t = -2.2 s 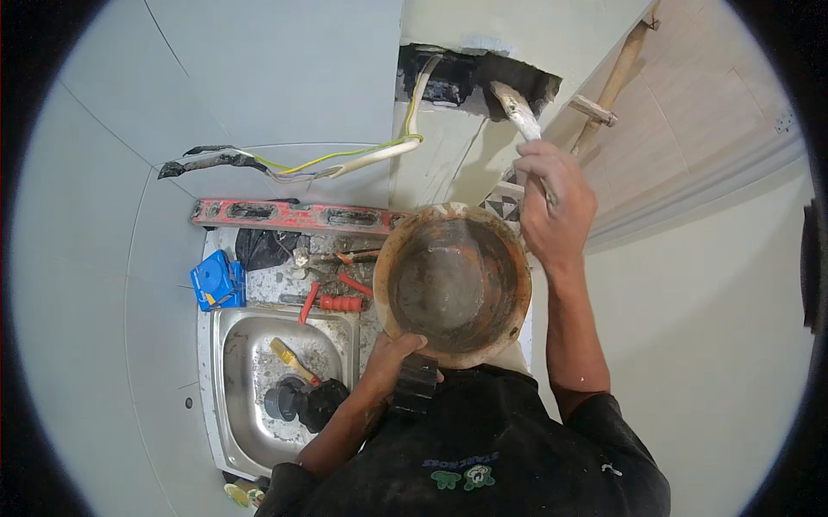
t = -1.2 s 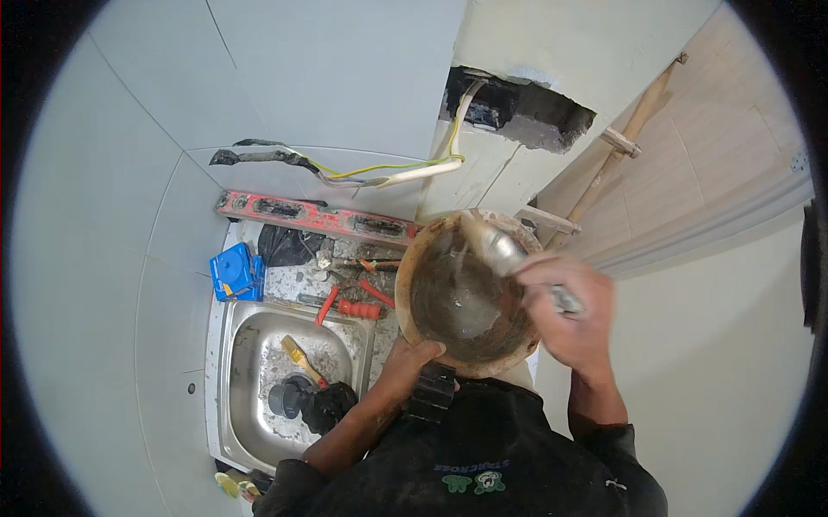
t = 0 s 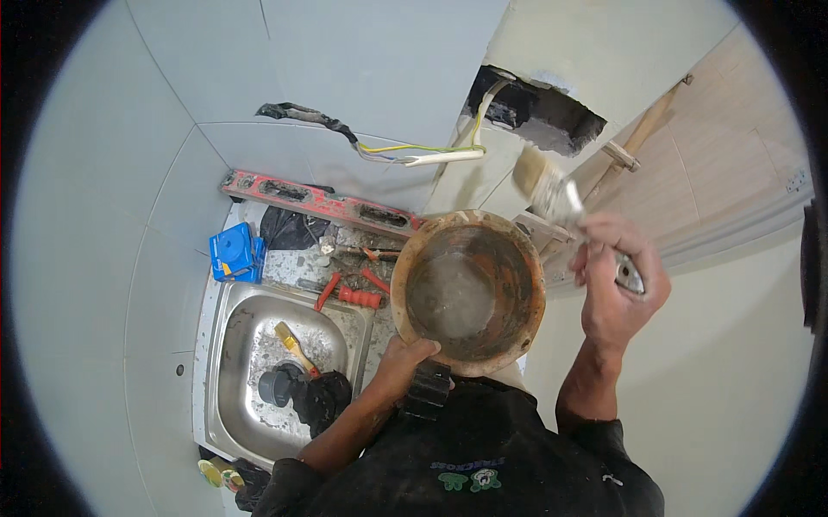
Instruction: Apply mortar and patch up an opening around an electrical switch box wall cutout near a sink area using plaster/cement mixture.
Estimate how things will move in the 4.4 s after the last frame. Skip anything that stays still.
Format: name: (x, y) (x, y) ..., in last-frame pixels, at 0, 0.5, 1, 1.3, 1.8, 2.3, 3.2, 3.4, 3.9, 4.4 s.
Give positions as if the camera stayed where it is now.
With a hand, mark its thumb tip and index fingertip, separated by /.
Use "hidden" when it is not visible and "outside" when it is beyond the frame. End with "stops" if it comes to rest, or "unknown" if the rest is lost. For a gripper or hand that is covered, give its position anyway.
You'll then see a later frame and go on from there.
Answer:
white paintbrush: (569, 209) (515, 297) (474, 270) (425, 296) (328, 435) outside (422, 516) (408, 504) (395, 483) (401, 484)
orange plastic basin: (467, 293) (476, 294) (461, 306) (413, 331) (339, 455) outside (435, 516) (418, 505) (404, 484) (411, 485)
left hand: (437, 343)/(441, 339) (442, 345)/(442, 332) (434, 364)/(439, 352) (414, 375)/(426, 365) (381, 445)/(394, 432) outside (459, 509)/(462, 503) (438, 498)/(440, 493) (426, 481)/(428, 476) (438, 466)/(441, 460)
right hand: (596, 243)/(594, 233) (530, 302)/(521, 294) (514, 75)/(541, 84) (532, 74)/(553, 82) (628, 158)/(621, 159) (500, 335)/(503, 329) (457, 411)/(453, 405) (412, 423)/(397, 420) (412, 412)/(408, 408) (428, 418)/(423, 411)

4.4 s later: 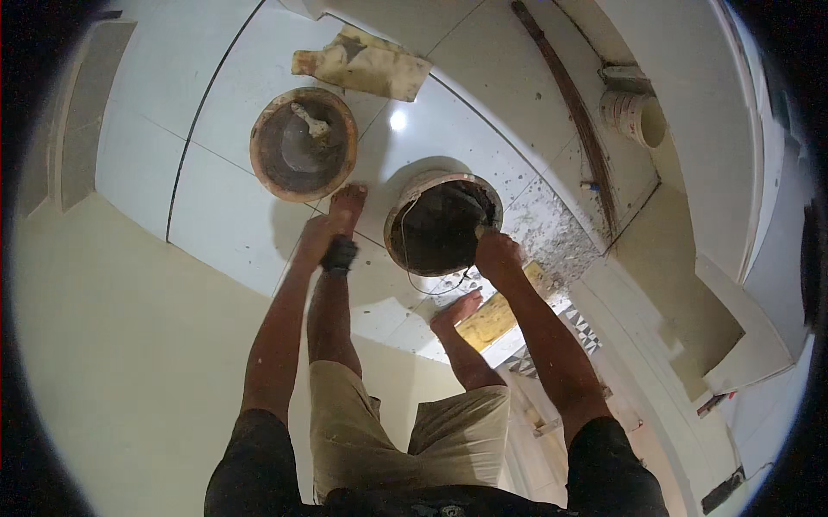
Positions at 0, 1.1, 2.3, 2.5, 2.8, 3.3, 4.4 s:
white bucket of mortar: (442, 225) (464, 240) (444, 228) (475, 245) stops
square trowel with wooden handle: (472, 233) (459, 257) (452, 260) (478, 279) (497, 323) (659, 445) hidden
left hand: (345, 216)/(345, 220) (416, 235)/(396, 237) (388, 216)/(373, 203) (386, 217)/(377, 219) (404, 325)/(402, 326) (610, 468)/(602, 448) (782, 377)/(773, 375)
right hand: (479, 249)/(488, 244) (453, 284)/(451, 278) (480, 308)/(474, 289) (493, 330)/(488, 312) (488, 389)/(488, 363) (594, 483)/(604, 456) (734, 401)/(736, 382)

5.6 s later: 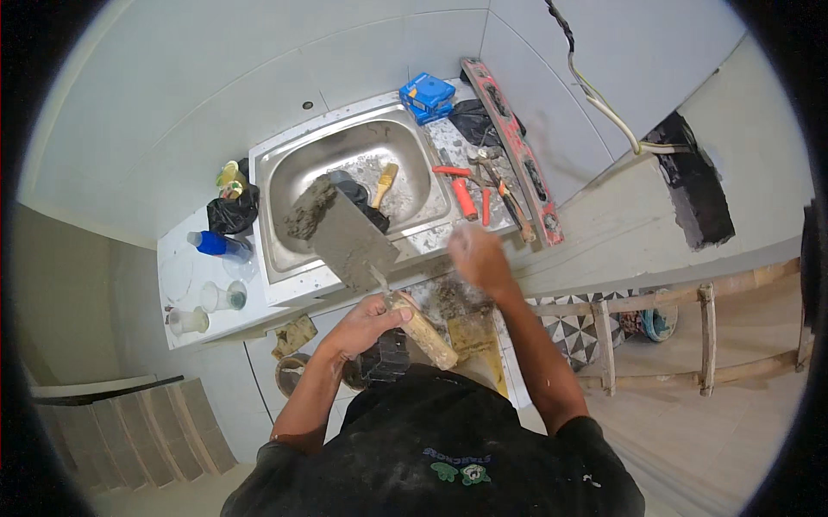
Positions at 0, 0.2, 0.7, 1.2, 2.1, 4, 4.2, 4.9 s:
square trowel with wooden handle: (366, 262) (375, 241) (388, 184) (411, 177) (423, 162) (538, 227) (538, 229) (491, 217)
chisel with orange-red handle: (461, 190) (461, 190) (461, 190) (452, 191) (458, 200) (615, 260) (642, 255) (644, 204)
left hand: (411, 311)/(421, 311) (408, 295)/(417, 299) (387, 237)/(392, 246) (405, 220)/(408, 230) (416, 215)/(409, 223) (494, 276)/(483, 250) (493, 289)/(486, 266) (455, 275)/(448, 259)
right hand: (448, 249)/(455, 239) (463, 202)/(477, 194) (455, 190)/(474, 178) (451, 188)/(445, 191) (459, 200)/(455, 213) (620, 282)/(601, 237) (653, 278)/(636, 231) (643, 198)/(644, 199)

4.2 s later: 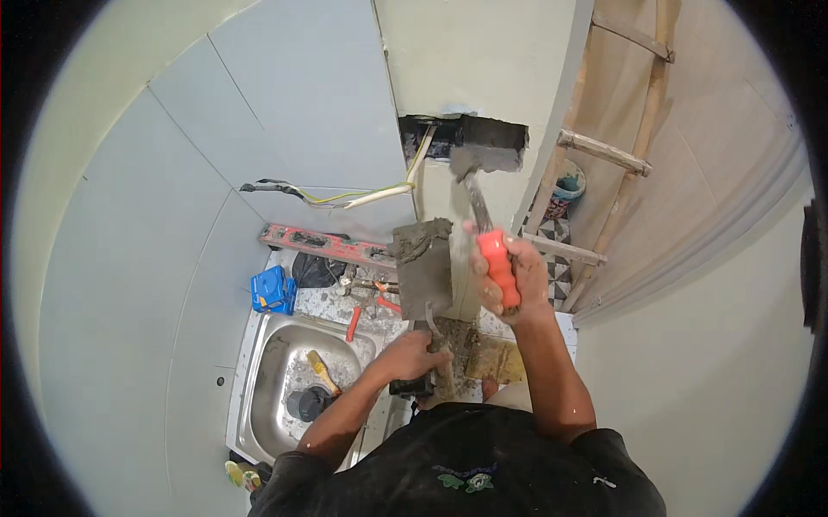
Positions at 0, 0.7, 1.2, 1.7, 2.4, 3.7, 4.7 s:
square trowel with wooden handle: (426, 291) (395, 321) (399, 318) (393, 321) (396, 323) (421, 264) (429, 284)
chisel with orange-red handle: (489, 239) (454, 194) (466, 202) (479, 196) (475, 185) (493, 286) (462, 176)
left hand: (451, 356)/(430, 347) (422, 377)/(408, 371) (426, 377)/(416, 368) (422, 378)/(408, 376) (423, 382)/(410, 380) (437, 317)/(414, 309) (454, 342)/(428, 338)
right hand: (513, 237)/(469, 227) (449, 192)/(452, 187) (459, 205)/(464, 198) (485, 213)/(492, 200) (478, 199)/(486, 192) (518, 283)/(472, 270) (459, 176)/(455, 175)

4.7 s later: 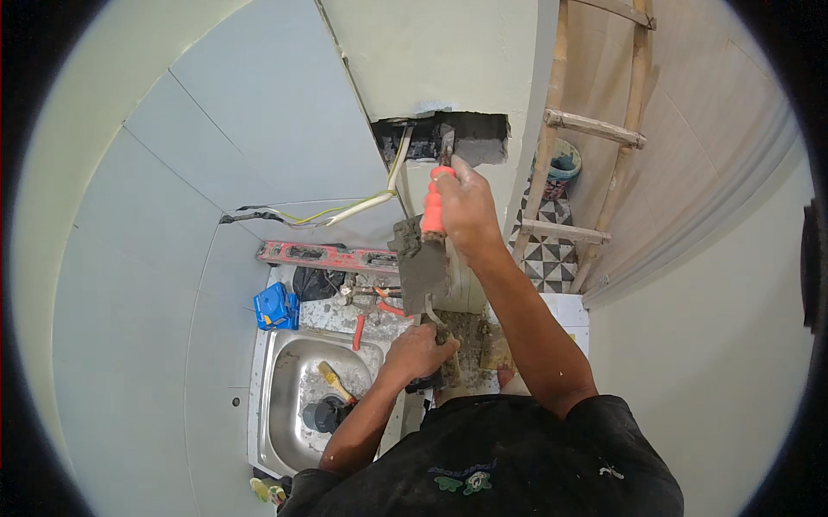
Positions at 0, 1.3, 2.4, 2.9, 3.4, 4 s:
square trowel with wooden handle: (426, 287) (423, 298) (408, 295) (409, 306) (402, 317) (406, 315)
chisel with orange-red handle: (441, 176) (445, 199) (502, 303) (472, 192) (449, 192) (439, 181)
left hand: (457, 343)/(431, 340) (457, 357)/(430, 355) (423, 340)/(402, 338) (433, 353)/(410, 349) (432, 366)/(411, 363) (442, 366)/(418, 363)
right hand: (439, 175)/(435, 175) (444, 205)/(442, 186) (522, 291)/(477, 285) (483, 191)/(462, 179) (447, 201)/(462, 175) (431, 187)/(453, 159)

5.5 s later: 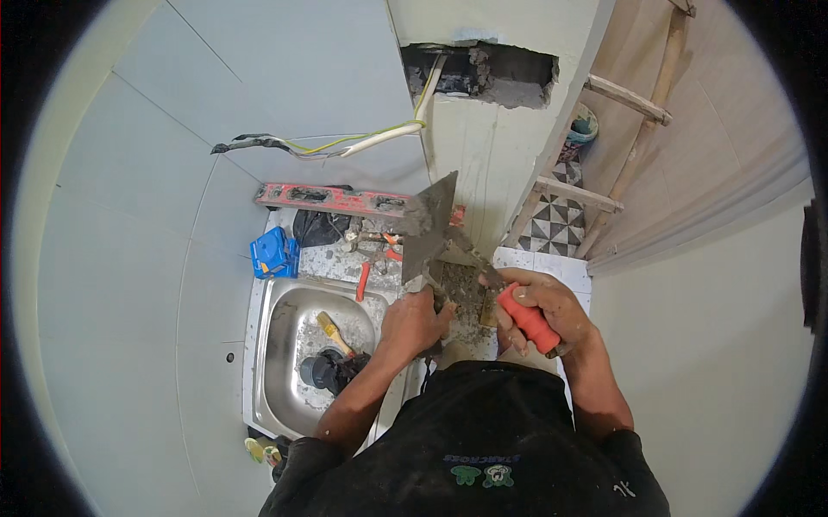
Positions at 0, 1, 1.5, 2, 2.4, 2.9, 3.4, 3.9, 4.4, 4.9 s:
square trowel with wooden handle: (424, 251) (436, 231) (437, 230) (440, 223) (433, 206) (417, 231) (379, 271) (381, 275) (382, 285) (379, 293)
chisel with orange-red handle: (506, 293) (507, 268) (508, 270) (516, 264) (518, 243) (512, 138) (448, 108) (470, 141) (453, 128) (468, 172)
left hand: (455, 308)/(430, 304) (443, 303)/(417, 291) (459, 308)/(428, 304) (442, 285)/(418, 279) (429, 267)/(411, 260) (441, 298)/(413, 290) (415, 332)/(393, 327) (417, 337)/(396, 331) (418, 342)/(398, 338) (417, 349)/(398, 347)
right hand: (518, 293)/(491, 274) (505, 288)/(505, 238) (515, 286)/(499, 249) (522, 274)/(502, 241) (525, 252)/(502, 217) (510, 148)/(506, 119) (419, 116)/(479, 93) (444, 155)/(478, 123) (427, 143)/(475, 115) (455, 189)/(476, 153)

